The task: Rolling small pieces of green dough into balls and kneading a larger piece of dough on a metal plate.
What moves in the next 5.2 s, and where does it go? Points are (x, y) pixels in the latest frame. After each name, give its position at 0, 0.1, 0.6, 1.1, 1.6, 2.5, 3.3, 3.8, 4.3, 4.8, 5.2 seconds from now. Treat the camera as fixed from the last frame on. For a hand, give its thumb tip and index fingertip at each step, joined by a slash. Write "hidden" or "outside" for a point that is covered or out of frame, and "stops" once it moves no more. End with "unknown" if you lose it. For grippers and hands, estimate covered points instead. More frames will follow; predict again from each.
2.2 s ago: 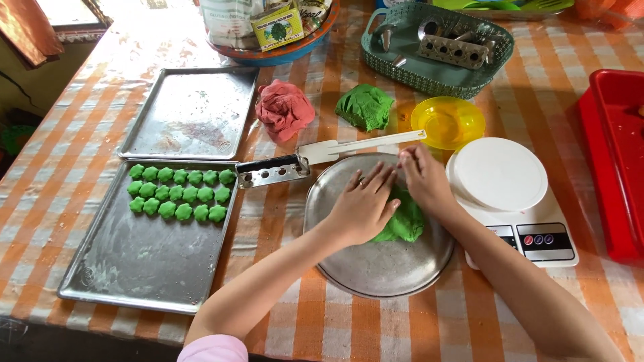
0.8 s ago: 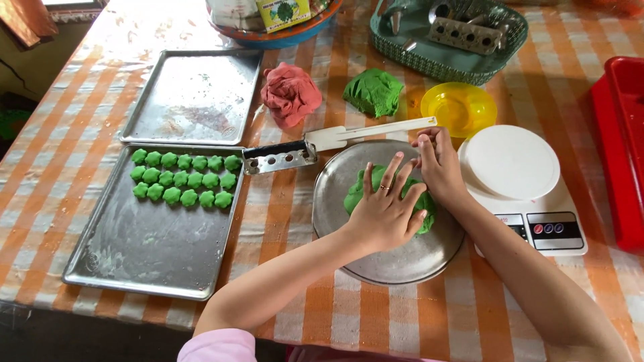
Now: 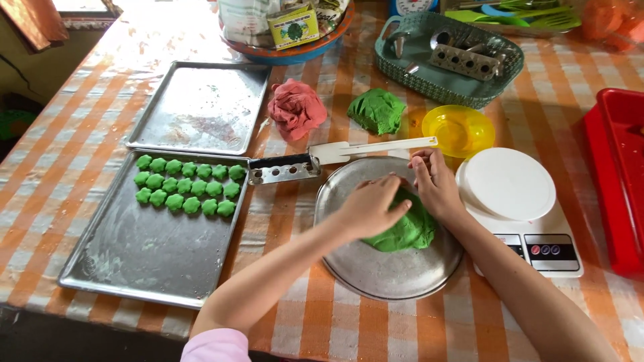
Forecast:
large piece of green dough: (396, 218) (397, 219) (398, 218) (398, 220) (397, 219) (397, 219) (384, 232) (392, 183) (379, 226) (378, 228) (369, 221)
left hand: (409, 210)/(402, 195) (412, 210)/(407, 190) (411, 210)/(407, 190) (410, 210)/(406, 191) (409, 211)/(406, 192) (410, 210)/(405, 192) (384, 215)/(385, 208) (375, 177)/(383, 169) (394, 205)/(385, 174) (410, 210)/(399, 168) (345, 150)/(362, 136)
right hand: (419, 158)/(415, 157) (417, 158)/(414, 157) (412, 161)/(412, 159) (409, 163)/(410, 161) (409, 163)/(410, 161) (408, 164)/(409, 162) (392, 190)/(384, 198) (408, 186)/(398, 170) (400, 210)/(399, 195) (420, 183)/(418, 168) (350, 207)/(371, 164)

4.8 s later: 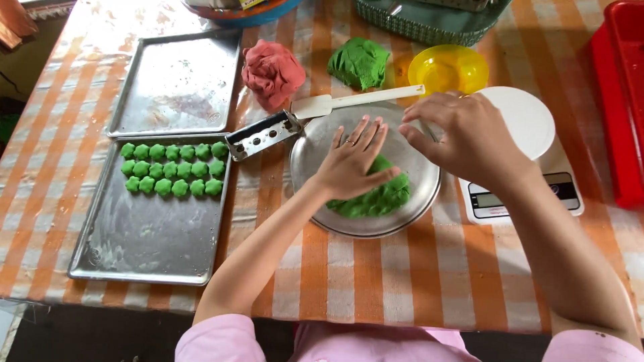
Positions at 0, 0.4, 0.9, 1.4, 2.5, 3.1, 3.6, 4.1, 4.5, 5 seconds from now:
large piece of green dough: (368, 188) (358, 181) (359, 183) (371, 182) (366, 180) (366, 181) (369, 210) (365, 199) (350, 174) (352, 175)
left hand: (399, 166)/(386, 122) (322, 109)/(343, 93) (332, 114)/(344, 92) (410, 173)/(398, 136) (419, 245)/(390, 180) (386, 206)/(381, 167) (364, 196)/(360, 174) (366, 181)/(368, 147) (343, 170)/(338, 131) (338, 159)/(336, 125)
right hand: (405, 135)/(402, 120) (336, 169)/(354, 122) (340, 165)/(352, 127) (434, 105)/(412, 95) (422, 107)/(411, 102) (409, 113)/(396, 110) (369, 155)/(366, 153) (360, 199)/(361, 192) (353, 195)/(351, 160) (370, 228)/(359, 190)

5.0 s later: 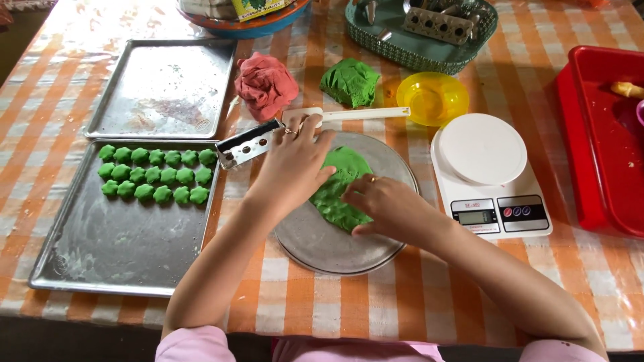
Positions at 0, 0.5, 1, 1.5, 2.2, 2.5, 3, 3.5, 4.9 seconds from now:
large piece of green dough: (342, 188) (342, 181) (338, 180) (336, 176) (335, 172) (332, 170) (331, 168) (337, 176) (339, 172)
left hand: (330, 171)/(329, 138) (344, 222)/(340, 207) (343, 216)/(341, 203) (338, 205)/(335, 198) (339, 196)/(339, 188) (336, 204)/(331, 191) (330, 195)/(329, 184) (337, 206)/(338, 192) (324, 203)/(328, 192)
right hand: (357, 241)/(348, 203) (359, 207)/(361, 199) (356, 213)/(353, 209) (353, 213)/(351, 200) (353, 202)/(349, 201) (352, 194)/(347, 192) (348, 194)/(346, 187) (349, 198)/(342, 190) (377, 194)/(365, 182)

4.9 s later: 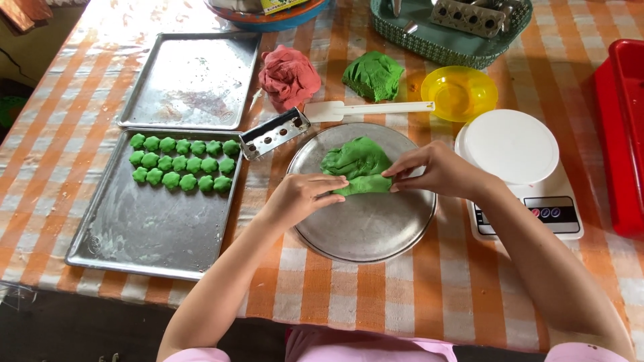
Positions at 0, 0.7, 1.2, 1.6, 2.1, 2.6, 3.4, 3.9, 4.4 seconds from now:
large piece of green dough: (357, 167) (358, 166) (355, 166) (360, 188) (358, 183) (355, 181) (354, 179) stops
round metal plate: (361, 192) (361, 192) (361, 192) (363, 215) stops
left hand: (342, 197)/(346, 186) (344, 195)/(347, 183) (346, 193)/(354, 185) (358, 216)/(362, 204) (360, 212)/(358, 198) (357, 204)/(353, 195) (357, 203)/(353, 186) stops
right hand: (395, 190)/(384, 177) (393, 176)/(388, 170) (372, 194)/(364, 185) (377, 210)/(367, 197) (370, 220)/(363, 198) (359, 204)/(357, 191) (369, 200)/(363, 190) stops

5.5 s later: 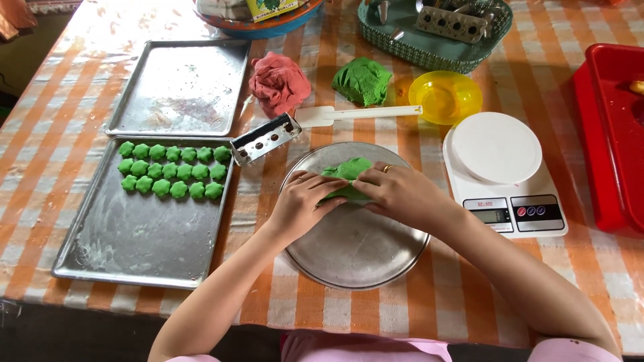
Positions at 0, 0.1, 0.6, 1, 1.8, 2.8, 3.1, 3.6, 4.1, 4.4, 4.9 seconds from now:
large piece of green dough: (348, 179) (348, 180) (356, 196) (357, 197) (354, 191) (348, 194) (342, 193) (346, 190) (346, 183) (344, 183) (338, 220)
round metal plate: (354, 215) (354, 215) (360, 231) (353, 235) stops
left hand: (345, 196)/(348, 183) (345, 197)/(348, 183) (350, 214)/(353, 205) (349, 215)/(352, 200) (352, 209)/(356, 197) (346, 209)/(341, 186) (346, 203)/(337, 182) (344, 199)/(338, 183) (338, 196)/(335, 171) (337, 195)/(334, 174) (330, 237)/(322, 215)
right hand: (365, 206)/(356, 188) (364, 202)/(358, 189) (369, 213)/(361, 203) (369, 209)/(360, 189) (361, 205)/(357, 195) (351, 194)/(362, 185) (350, 191)/(354, 185) (346, 204)/(355, 173) (354, 201)/(354, 166) (351, 199)/(351, 165) (344, 239)/(349, 207)

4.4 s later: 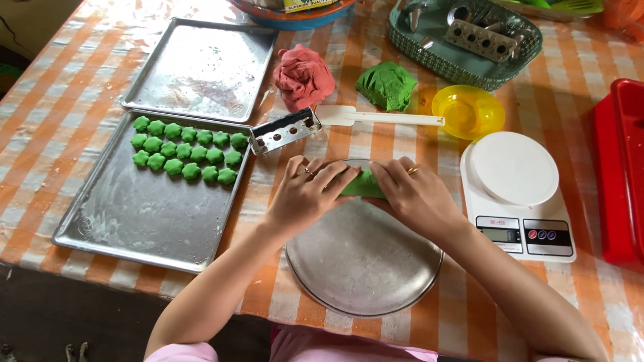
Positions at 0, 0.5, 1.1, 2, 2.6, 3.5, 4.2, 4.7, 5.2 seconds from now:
large piece of green dough: (362, 183) (350, 220) (355, 210) (357, 210) (370, 222) (356, 204) stops
left hand: (353, 194)/(354, 172) (341, 236)/(335, 213) (356, 214)/(351, 201) (333, 204)/(342, 207) (369, 240)/(366, 210) (357, 198)/(357, 188) (354, 195)/(346, 194) (355, 202)/(346, 185) (355, 198)/(360, 193)
right hand: (367, 199)/(372, 166) (354, 239)/(362, 208) (348, 241)/(366, 199) (355, 216)/(366, 207) (369, 195)/(360, 207) (356, 205)/(357, 189) (359, 205)/(367, 188) (359, 210)/(357, 190) (361, 208)/(360, 199)

